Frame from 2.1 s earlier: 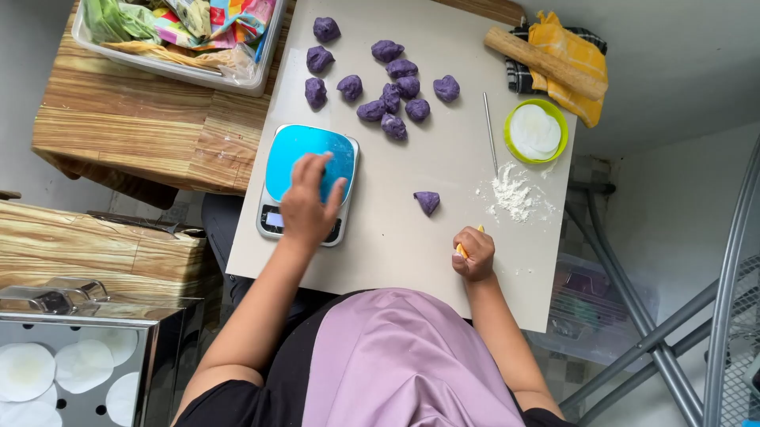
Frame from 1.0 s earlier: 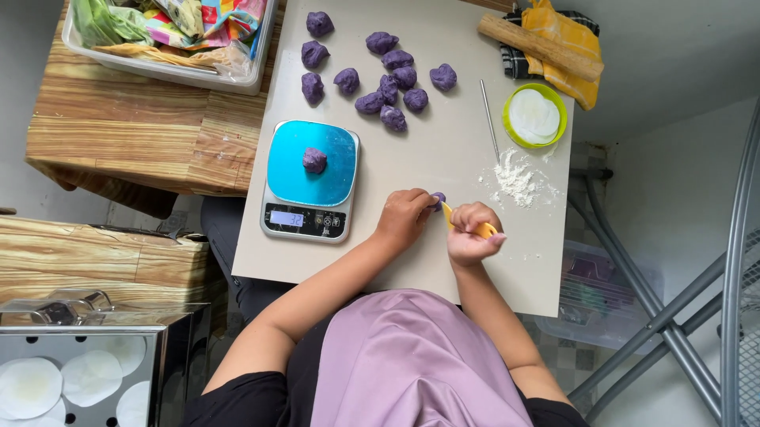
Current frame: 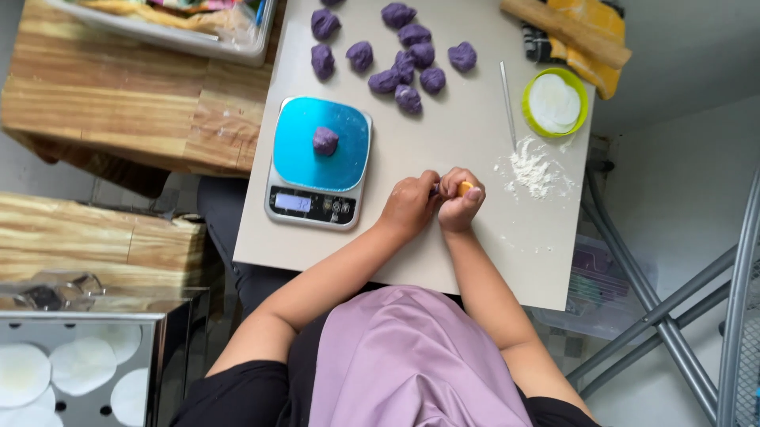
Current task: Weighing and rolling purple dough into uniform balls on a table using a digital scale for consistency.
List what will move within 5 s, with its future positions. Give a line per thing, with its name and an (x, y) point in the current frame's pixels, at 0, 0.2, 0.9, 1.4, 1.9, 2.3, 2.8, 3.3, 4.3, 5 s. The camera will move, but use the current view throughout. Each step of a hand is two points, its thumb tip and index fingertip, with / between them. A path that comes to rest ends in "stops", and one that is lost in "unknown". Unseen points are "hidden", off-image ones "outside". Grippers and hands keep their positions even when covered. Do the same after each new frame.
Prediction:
orange plastic dough scraper: (460, 187) (455, 184) (453, 182) (452, 182) (454, 182) (462, 180) (471, 180) stops
purple dough ball: (325, 142) (325, 142) (326, 143) (326, 146) (326, 146) (326, 146) (324, 143) (323, 141) (400, 212) (413, 237)
left hand: (435, 196)/(435, 183) (434, 198)/(436, 179) (334, 146)/(324, 133) (386, 179)/(378, 157) (430, 222)/(434, 207) (428, 223)/(431, 212) (367, 174)/(356, 146) (333, 144)/(324, 127) (401, 181)/(419, 183) (431, 219)/(439, 209)
right hand: (484, 188)/(452, 196) (479, 184)/(448, 190) (479, 181)/(450, 187) (480, 182)/(450, 187) (481, 181)/(450, 184) (506, 165)/(470, 171) (514, 152)/(489, 165) stops

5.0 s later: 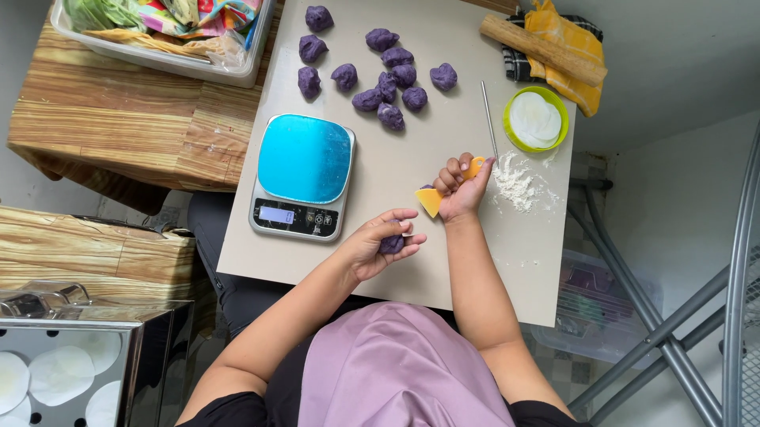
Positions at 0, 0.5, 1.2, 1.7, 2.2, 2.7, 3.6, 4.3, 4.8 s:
orange plastic dough scraper: (450, 186) (449, 186) (448, 185) (448, 186) (451, 186) (489, 184) (444, 200) (418, 188) (418, 188)
purple dough ball: (391, 243) (392, 244) (394, 246) (401, 227) (413, 116) stops
small purple dough piece: (426, 187) (426, 187) (426, 187) (426, 187) (426, 187) hidden hidden (408, 186) (537, 235)
left hand: (406, 224)/(414, 215) (390, 199)/(383, 231) (405, 235)/(407, 226) (391, 211)/(404, 207) (418, 169)/(399, 124) (428, 205)/(438, 193) (410, 204)/(421, 193) (389, 193)/(402, 161) (347, 166)/(307, 124)
right hand: (491, 156)/(466, 170) (491, 156)/(466, 170) (492, 155)/(466, 168) (490, 155)/(465, 169) (490, 157)/(467, 171) (537, 166)/(507, 175) (489, 180)/(454, 185) (400, 195)/(409, 173) (543, 230)/(537, 229)

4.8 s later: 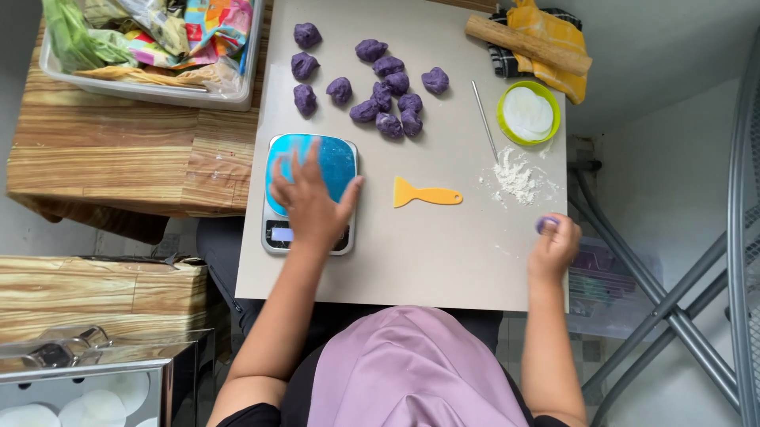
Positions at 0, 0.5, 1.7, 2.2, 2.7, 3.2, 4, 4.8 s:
digital scale with blue top: (310, 193) (313, 192) (197, 161) stops
orange plastic dough scraper: (427, 195) (427, 195) (436, 195) (484, 222) stops
purple dough ball: (388, 125) (388, 125) (388, 125) (388, 125) (388, 125) (382, 149) (377, 180) (382, 178)
left hand: (360, 179)/(318, 142) (361, 198)/(302, 140) (254, 164)/(185, 103) (337, 128)/(323, 100) (323, 129)/(328, 118) (353, 146)/(351, 134) (375, 179)/(377, 174) (379, 174)/(379, 179)
right hand: (553, 220)/(546, 219) (530, 225)/(542, 212) (412, 227)/(414, 194) (507, 218)/(506, 203) (439, 161)/(441, 146) (374, 150)/(380, 150) (385, 179)/(389, 191) (389, 178)/(390, 187)

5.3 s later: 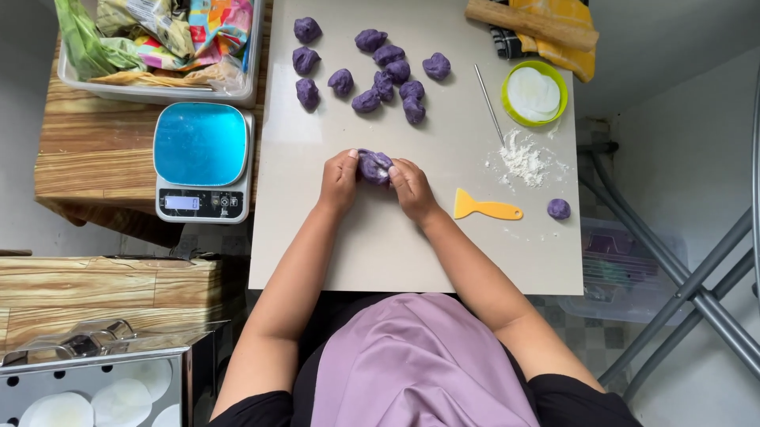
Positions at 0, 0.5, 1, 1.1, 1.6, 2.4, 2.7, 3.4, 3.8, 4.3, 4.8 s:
purple dough ball: (374, 167) (382, 170) (387, 170) (387, 171) (395, 167) (385, 165) (371, 152) (399, 179) (404, 183) (399, 175) (396, 182)
left hand: (354, 153)/(362, 172) (379, 156)/(382, 178) (381, 162)/(388, 160) (383, 165)/(388, 155) (394, 177)/(390, 142) (394, 176)/(387, 153) (364, 150)/(371, 143) (402, 180)/(398, 175) (408, 187)/(400, 185) (406, 184)/(403, 174) (411, 197)/(403, 177)
right hand: (393, 166)/(385, 181) (398, 158)/(395, 185) (392, 168)/(396, 180) (388, 174)/(398, 180) (399, 164)/(392, 162) (390, 172)/(387, 140) (394, 179)/(387, 137) (407, 210)/(418, 131) (421, 219)/(431, 134) (396, 229)/(410, 144) (407, 245)/(424, 151)

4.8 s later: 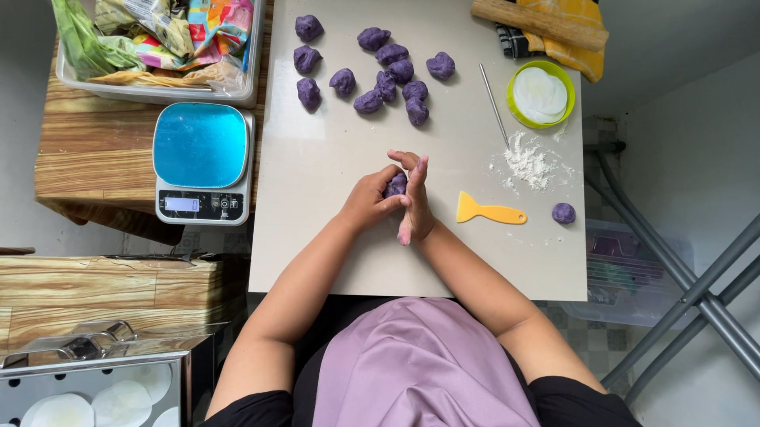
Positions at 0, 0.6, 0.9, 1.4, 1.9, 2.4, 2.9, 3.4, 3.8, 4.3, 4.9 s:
purple dough ball: (397, 186) (398, 180) (379, 167) (410, 167) (411, 190) (402, 178) (405, 161) (398, 179) (411, 150) (421, 175) (415, 187)
left hand: (412, 202)/(404, 180) (408, 187)/(407, 179) (381, 160)/(393, 167) (366, 167)/(388, 147) (363, 161)/(388, 153) (366, 162)/(389, 155) (383, 164)/(394, 157) (380, 163)/(394, 158) stops
right hand: (407, 252)/(425, 156) (402, 229)/(410, 154) (373, 201)/(381, 155) (419, 158)/(409, 150) (423, 167)/(409, 193) (429, 171)/(390, 164) (426, 176)/(407, 134) (418, 179)/(389, 157) (416, 168)/(434, 129) (405, 162)/(418, 174) (401, 183)/(403, 193)

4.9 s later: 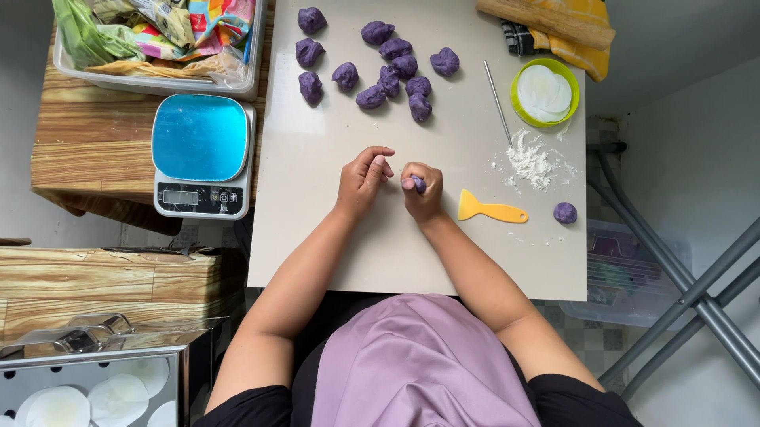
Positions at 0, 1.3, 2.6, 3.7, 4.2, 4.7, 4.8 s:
purple dough ball: (417, 183) (418, 164) (415, 159) (402, 166) (385, 163) stops
left hand: (379, 156)/(393, 154) (377, 155)/(390, 153) (378, 154)/(389, 152) (395, 165)/(390, 146) (381, 156)/(386, 161) (397, 169)/(394, 155) (391, 165)/(392, 164)
right hand: (403, 178)/(404, 189) (404, 154)/(404, 143) (405, 153)/(403, 145) (401, 156)/(395, 158) (375, 183)/(391, 134) (409, 161)/(388, 138) (406, 165)/(387, 135)

